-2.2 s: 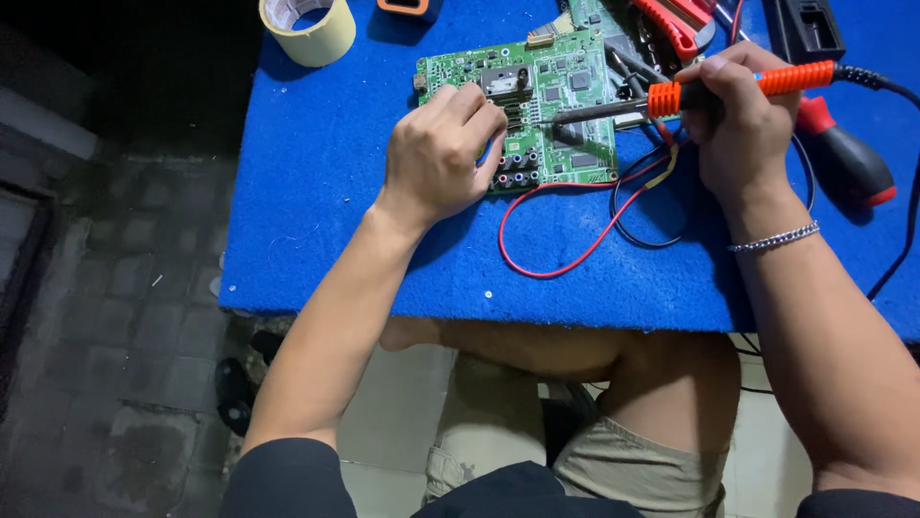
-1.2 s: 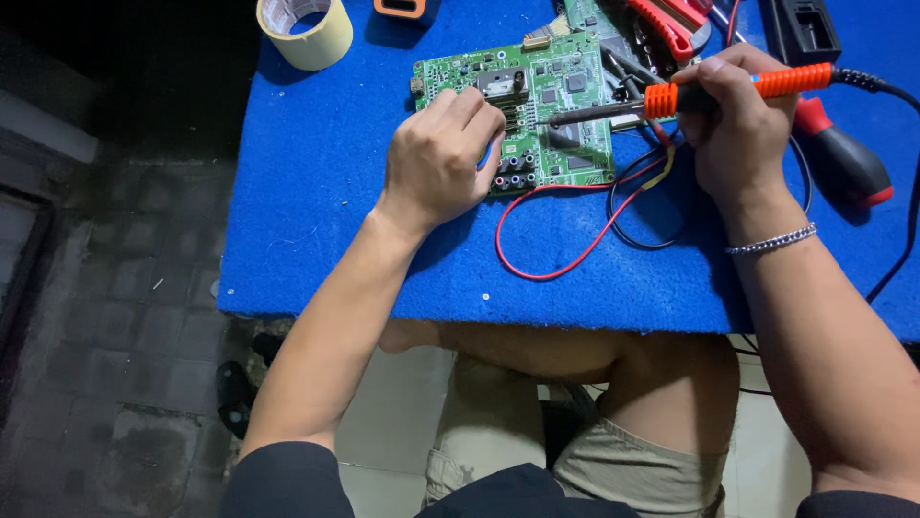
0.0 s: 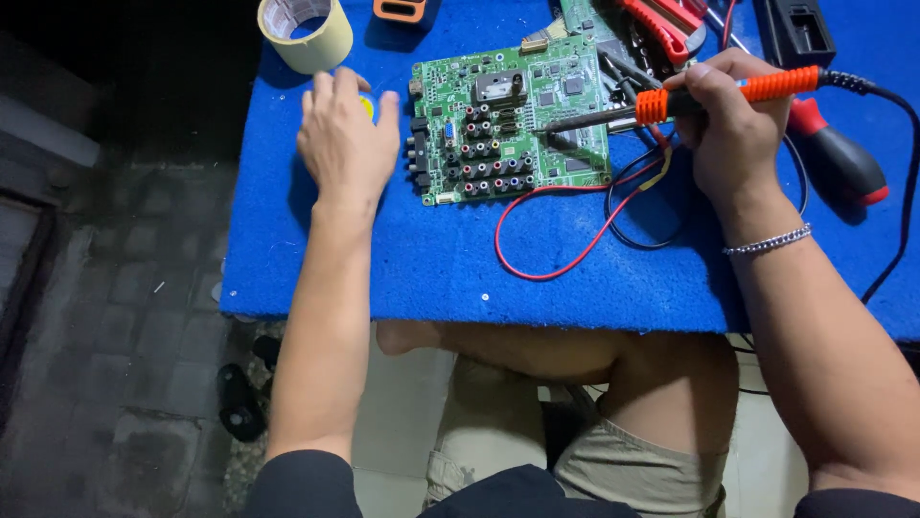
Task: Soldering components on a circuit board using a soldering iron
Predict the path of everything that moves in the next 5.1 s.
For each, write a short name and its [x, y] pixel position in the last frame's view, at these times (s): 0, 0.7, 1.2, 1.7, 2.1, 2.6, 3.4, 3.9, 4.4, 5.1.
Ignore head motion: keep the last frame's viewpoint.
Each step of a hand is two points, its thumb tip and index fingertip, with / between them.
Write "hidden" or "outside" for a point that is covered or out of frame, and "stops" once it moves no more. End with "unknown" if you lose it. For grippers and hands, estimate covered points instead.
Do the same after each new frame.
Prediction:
left hand: [393, 92]/[365, 89] [490, 115]/[422, 62] [491, 116]/[416, 55] [491, 116]/[419, 57] [491, 117]/[418, 58] [490, 116]/[416, 58] [490, 116]/[418, 59] [489, 116]/[417, 59] [489, 113]/[396, 53] [491, 115]/[413, 64]

